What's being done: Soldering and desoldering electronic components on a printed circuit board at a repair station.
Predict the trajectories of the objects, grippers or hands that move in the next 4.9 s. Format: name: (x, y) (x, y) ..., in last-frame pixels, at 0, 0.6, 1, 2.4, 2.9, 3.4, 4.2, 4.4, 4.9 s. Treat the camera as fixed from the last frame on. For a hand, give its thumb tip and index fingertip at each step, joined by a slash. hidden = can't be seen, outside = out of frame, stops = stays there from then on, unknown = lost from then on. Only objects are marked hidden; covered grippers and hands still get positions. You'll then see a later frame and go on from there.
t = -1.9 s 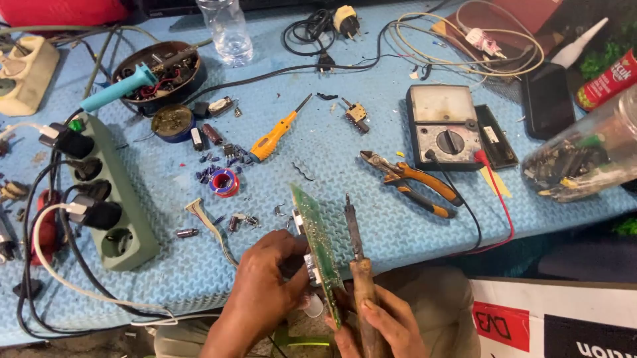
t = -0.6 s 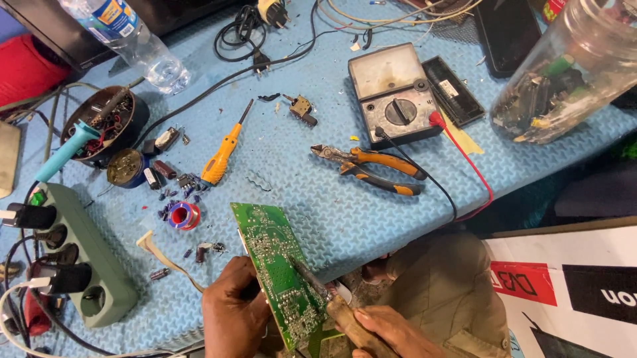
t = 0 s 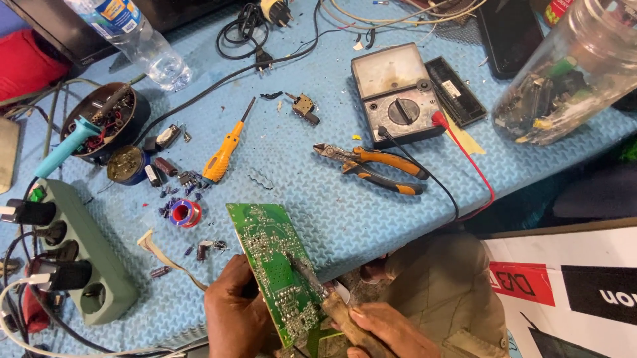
green and brown circuit board: (274, 271) (272, 272) (275, 272) (286, 254) (291, 243) (297, 241) (323, 230) (331, 228) (330, 229)
wooden-handled soldering iron: (336, 308) (334, 307) (336, 306) (334, 271) (337, 260) (341, 260) (367, 244) (375, 241) (370, 238)
left hand: (291, 275)/(291, 269) (284, 278)/(286, 275) (283, 279)/(282, 266) (232, 258)/(232, 248) unknown
right hand: (348, 347)/(353, 304) (342, 338)/(347, 311) (346, 338)/(349, 308) (321, 311)/(335, 290) (328, 299)/(344, 279) (333, 302)/(352, 278) (358, 287)/(387, 261) (366, 283)/(393, 251) (364, 283)/(392, 253)

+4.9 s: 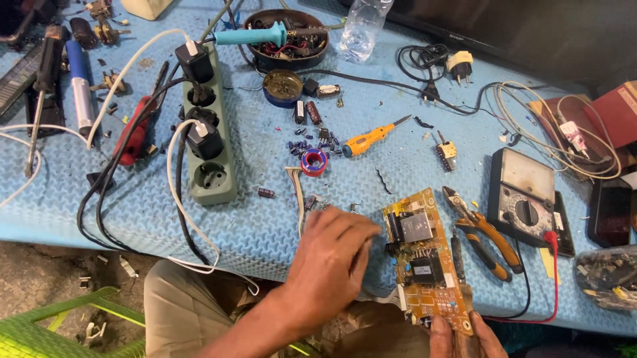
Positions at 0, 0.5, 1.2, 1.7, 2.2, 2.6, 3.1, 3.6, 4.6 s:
green and brown circuit board: (426, 261) (422, 260) (426, 254) (426, 254) (427, 254) (422, 254) (393, 251) (383, 259) (370, 259)
wooden-handled soldering iron: (464, 290) (456, 290) (466, 321) (469, 333) (465, 335) (457, 284) (416, 294) (425, 313) (436, 314)
left hand: (367, 241)/(375, 227) (392, 272)/(398, 265) (398, 274)/(406, 252) (405, 260)/(397, 245) (407, 254)/(399, 246) (398, 251)/(393, 243) (381, 263)/(391, 244) (376, 264)/(383, 258) (363, 259)/(376, 246)
right hand: (435, 322)/(478, 314) (465, 318)/(445, 309) (441, 314)/(473, 312) (439, 316)/(471, 307) (437, 318)/(468, 308) (429, 317)/(464, 312) (385, 332)/(416, 310) (412, 345)/(440, 318) (433, 339)/(449, 325)

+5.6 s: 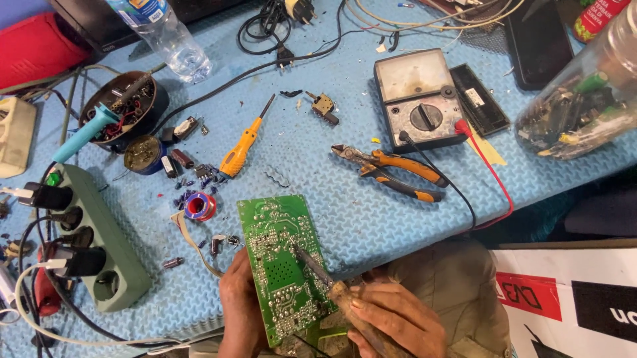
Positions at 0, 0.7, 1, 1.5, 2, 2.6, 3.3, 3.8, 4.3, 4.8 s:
wooden-handled soldering iron: (342, 296) (363, 289) (361, 292) (347, 294) (340, 292) (340, 292) (339, 291) (341, 291) stops
right hand: (348, 325)/(354, 300) (365, 319)/(378, 297) (363, 325)/(376, 300) (351, 325)/(363, 298) (345, 325)/(352, 297) (347, 323)/(352, 297) (346, 325)/(351, 299) (347, 335)/(354, 301) (346, 331)/(352, 301) (347, 338)/(353, 305)

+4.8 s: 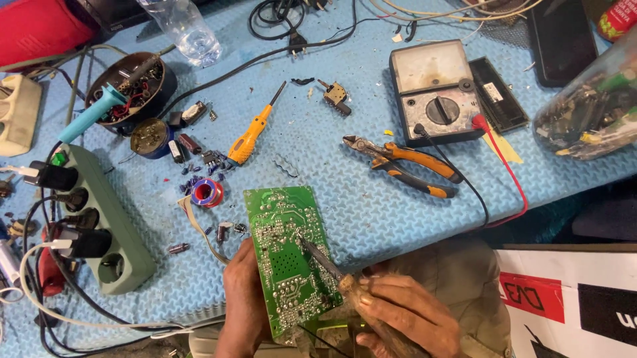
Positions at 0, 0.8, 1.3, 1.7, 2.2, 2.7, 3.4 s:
left hand: (286, 261)/(285, 246) (283, 262)/(283, 244) (276, 258)/(279, 230) (268, 257)/(263, 232) (278, 260)/(283, 238) unknown
right hand: (356, 332)/(363, 298) (363, 342)/(368, 303) (362, 338)/(371, 302) (367, 338)/(372, 302) (364, 339)/(371, 302) (364, 336)/(370, 299) (361, 335)/(369, 299)

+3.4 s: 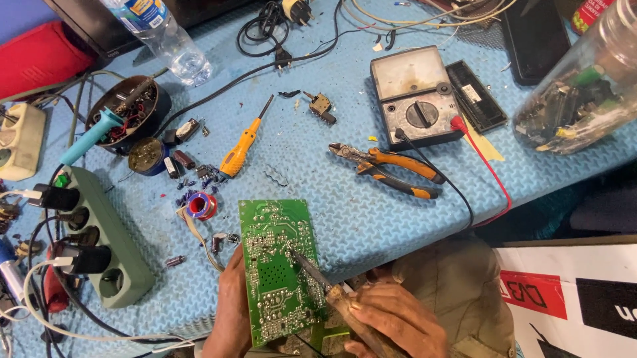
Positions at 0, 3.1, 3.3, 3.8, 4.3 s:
left hand: (275, 268)/(278, 244) (238, 341)/(267, 285) (240, 250)/(272, 223) (272, 270)/(278, 244) (282, 283)/(275, 253)
right hand: (345, 339)/(352, 304) (336, 325)/(346, 302) (337, 328)/(346, 305) stops

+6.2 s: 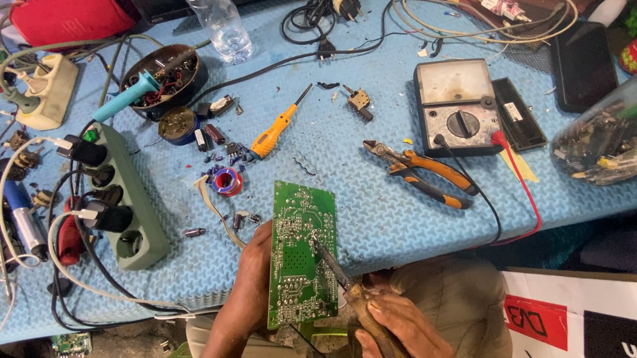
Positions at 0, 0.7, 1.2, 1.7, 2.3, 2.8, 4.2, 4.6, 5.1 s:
left hand: (301, 258)/(308, 236) (298, 254)/(308, 241) (301, 268)/(306, 246) (304, 273)/(304, 242) (297, 271)/(299, 238) (294, 265)/(304, 244) (300, 254)/(304, 224) (308, 268)/(302, 225) (309, 265)/(308, 222)

